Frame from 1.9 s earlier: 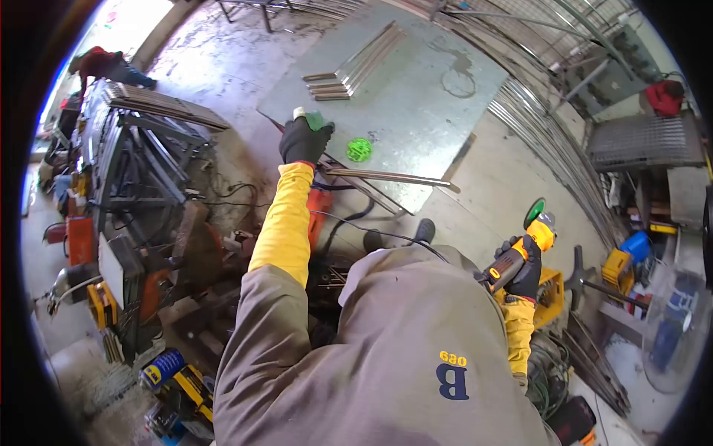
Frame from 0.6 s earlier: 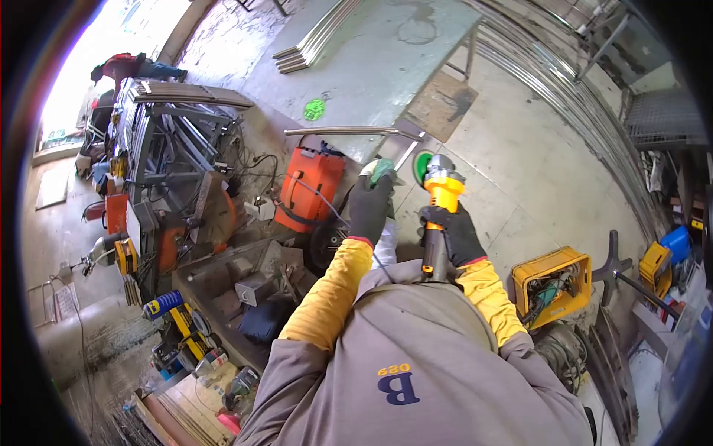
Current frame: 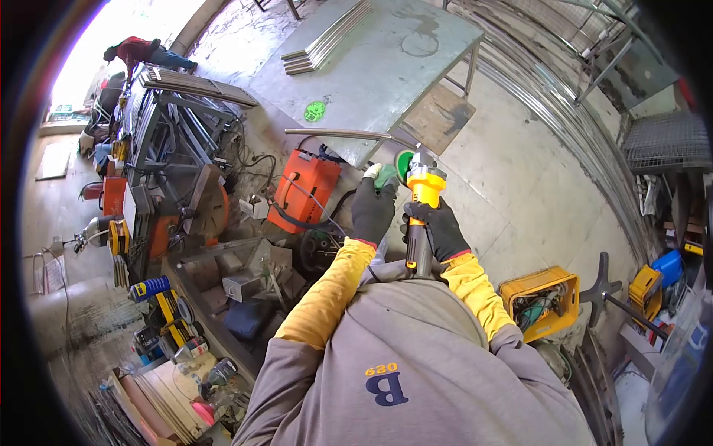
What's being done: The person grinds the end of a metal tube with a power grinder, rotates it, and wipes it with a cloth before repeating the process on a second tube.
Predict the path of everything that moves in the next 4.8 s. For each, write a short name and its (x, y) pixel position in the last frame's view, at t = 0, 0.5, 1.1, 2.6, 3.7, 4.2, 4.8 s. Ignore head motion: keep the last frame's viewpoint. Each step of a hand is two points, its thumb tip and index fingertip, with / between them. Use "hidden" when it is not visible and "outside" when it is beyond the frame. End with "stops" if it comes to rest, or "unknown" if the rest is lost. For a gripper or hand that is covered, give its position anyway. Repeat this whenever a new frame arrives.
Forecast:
yellow angle grinder with green disc: (423, 194) (425, 193) (426, 192) (473, 212) (428, 187) (429, 183) (421, 176)
bent steel tube: (350, 133) (350, 133) (350, 133) (350, 133) (363, 137) (369, 139) (369, 139)
green polishing compound block in wrapper: (385, 175) (386, 173) (391, 182) (303, 88) (313, 88) stops
left hand: (391, 181)/(379, 169) (381, 169)/(383, 170) (377, 176)/(390, 183) (306, 90)/(304, 92) (370, 117)/(371, 93) stops
right hand: (410, 208)/(415, 203) (412, 206)/(416, 200) (415, 205)/(412, 202) (457, 215)/(456, 214) (410, 189)/(417, 187) (413, 184)/(420, 183) (402, 180)/(416, 179)

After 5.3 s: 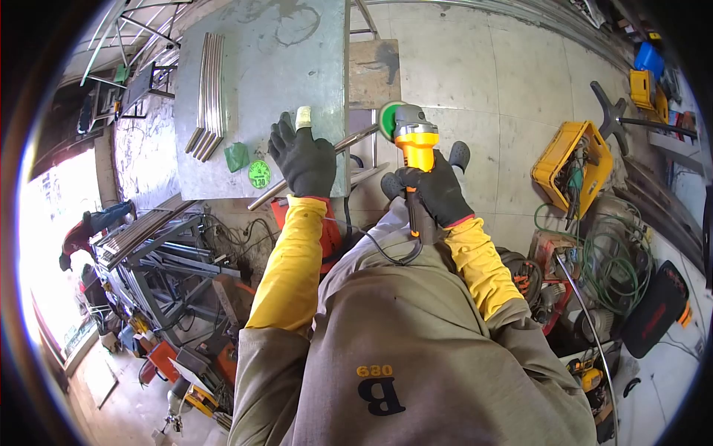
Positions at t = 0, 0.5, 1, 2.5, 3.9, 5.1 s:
yellow angle grinder with green disc: (419, 154) (407, 159) (404, 157) (428, 156) (435, 169) (437, 161)
right hand: (401, 171)/(408, 160) (392, 182)/(400, 161) (392, 184)/(399, 163) (412, 174)/(419, 164) (421, 191)/(428, 178) (423, 184)/(428, 171)

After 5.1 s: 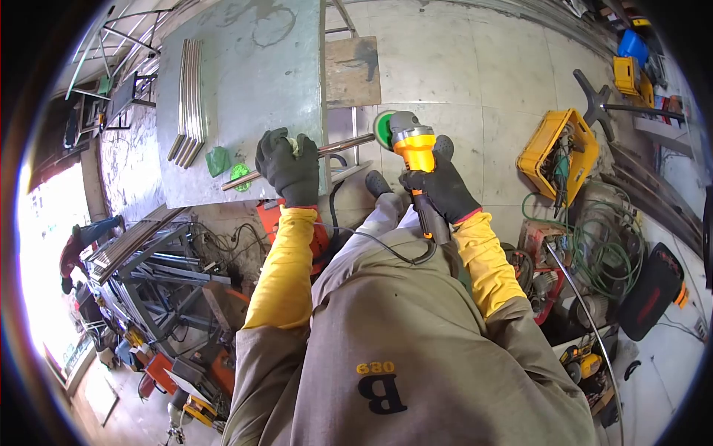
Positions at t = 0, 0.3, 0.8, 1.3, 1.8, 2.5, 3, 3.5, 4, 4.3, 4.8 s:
yellow angle grinder with green disc: (418, 154) (404, 156) (403, 152) (415, 156) (398, 163) (425, 161) (420, 164) (393, 159) (421, 164) (446, 165) (446, 162)
bent steel tube: (320, 152) (319, 152) (320, 152) (319, 152) (320, 152) (316, 143) (318, 140) (319, 140) (319, 137) (303, 146) (286, 166)
left hand: (307, 139)/(294, 145) (307, 139)/(295, 144) (306, 138)/(291, 136) (307, 139)/(295, 144) (306, 138)/(293, 143) (297, 130)/(278, 113) (297, 120)/(280, 115) (300, 122)/(278, 114) (300, 122)/(278, 114) (292, 135)/(263, 118) (275, 179)/(271, 167)
right hand: (404, 178)/(409, 164) (392, 184)/(399, 163) (392, 181)/(397, 161) (403, 179)/(407, 163) (389, 195)/(388, 172) (412, 183)/(417, 171) (406, 191)/(413, 175) (382, 190)/(391, 162) (407, 187)/(413, 174) (433, 183)/(436, 174) (432, 185)/(436, 165)

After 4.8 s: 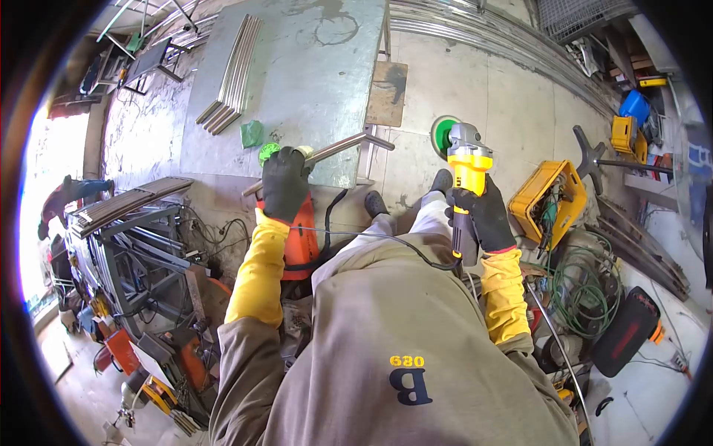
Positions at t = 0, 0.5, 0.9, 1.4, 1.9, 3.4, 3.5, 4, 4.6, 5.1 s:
yellow angle grinder with green disc: (469, 176) (433, 174) (416, 169) (385, 163) (409, 146) (384, 157) (378, 162) (374, 163) (423, 149) (380, 159)
bent steel tube: (320, 155) (317, 176) (329, 180) (331, 184) stops
left hand: (306, 165)/(306, 152) (311, 199)/(305, 190) (329, 206)/(331, 202) (333, 206)/(326, 200) (332, 206)/(324, 196) stops
right hand: (456, 192)/(459, 178) (419, 201)/(425, 174) (406, 196)/(412, 174) (378, 193)/(387, 166) (400, 174)/(409, 152) (380, 186)/(383, 160) (373, 191)/(377, 167) (372, 194)/(376, 168) (413, 173)/(422, 159) (376, 190)/(380, 167)

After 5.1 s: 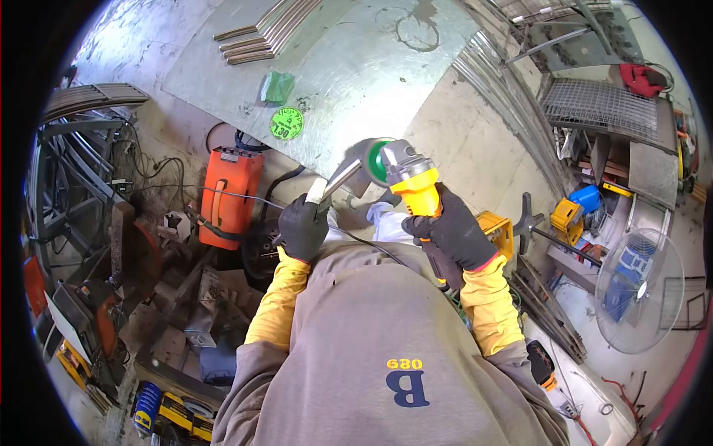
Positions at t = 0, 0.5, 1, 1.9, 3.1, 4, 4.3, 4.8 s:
yellow angle grinder with green disc: (420, 194) (426, 191) (426, 193) (448, 190) (444, 185) (426, 194) (420, 200) (467, 196)
right hand: (408, 222)/(412, 198) (413, 218)/(417, 193) (413, 220)/(419, 196) (434, 211)/(439, 194) (432, 206)/(436, 192) (414, 222)/(420, 194) (409, 228)/(416, 199) (451, 218)/(455, 190)

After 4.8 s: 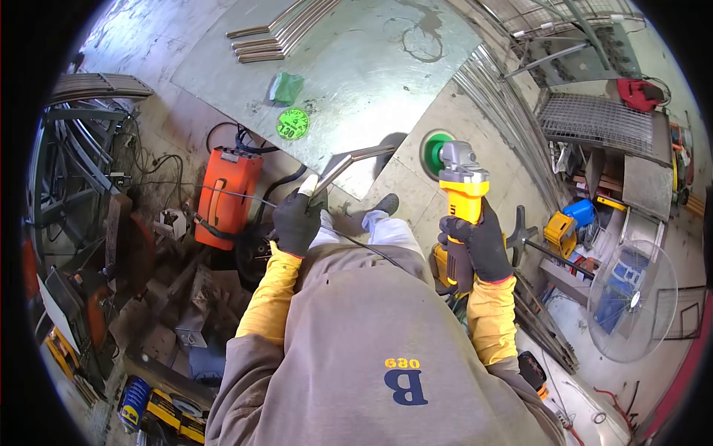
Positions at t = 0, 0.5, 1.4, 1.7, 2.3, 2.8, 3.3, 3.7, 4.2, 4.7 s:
yellow angle grinder with green disc: (465, 201) (416, 198) (412, 193) (449, 184) (488, 222) (488, 244) stops
bent steel tube: (329, 178) (329, 182) (327, 179) (330, 176) (361, 169) (352, 156) (357, 133) (358, 155) (331, 149) (333, 164)
left hand: (315, 198)/(315, 175) (315, 203)/(316, 178) (317, 201)/(316, 179) (317, 202)/(314, 181) (329, 188)/(331, 168) (353, 163)/(355, 146) (344, 151)/(342, 133) (346, 163)/(353, 146) (314, 149)/(330, 137) (337, 138)/(337, 125)
right hand: (449, 221)/(453, 195) (406, 226)/(410, 198) (400, 220)/(406, 193) (430, 203)/(437, 187) (479, 226)/(471, 215) (481, 247)/(473, 239) (478, 247)/(470, 238) (474, 246)/(468, 237) (474, 249)/(467, 239) (474, 250)/(474, 238)

